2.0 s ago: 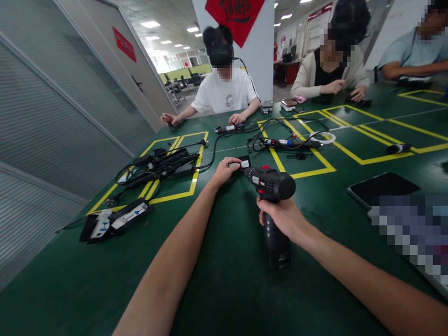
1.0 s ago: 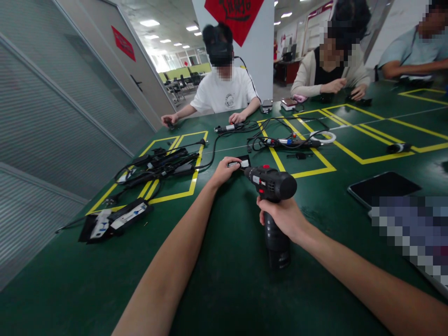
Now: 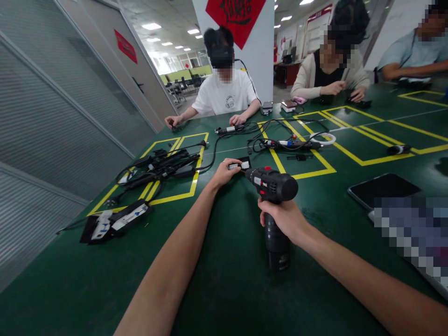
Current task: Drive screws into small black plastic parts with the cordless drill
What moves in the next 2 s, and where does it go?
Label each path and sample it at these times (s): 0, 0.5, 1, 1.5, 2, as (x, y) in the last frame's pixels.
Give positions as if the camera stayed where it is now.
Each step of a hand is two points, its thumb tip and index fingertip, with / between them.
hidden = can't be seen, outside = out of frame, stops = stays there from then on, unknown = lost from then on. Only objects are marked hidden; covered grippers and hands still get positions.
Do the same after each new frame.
black and red cordless drill: (274, 202) (274, 202) (274, 202) (266, 208) (250, 227)
right hand: (258, 204)/(259, 205) (258, 205)/(259, 204) (257, 206)/(257, 205) (257, 216)/(260, 181) (255, 246)/(252, 204)

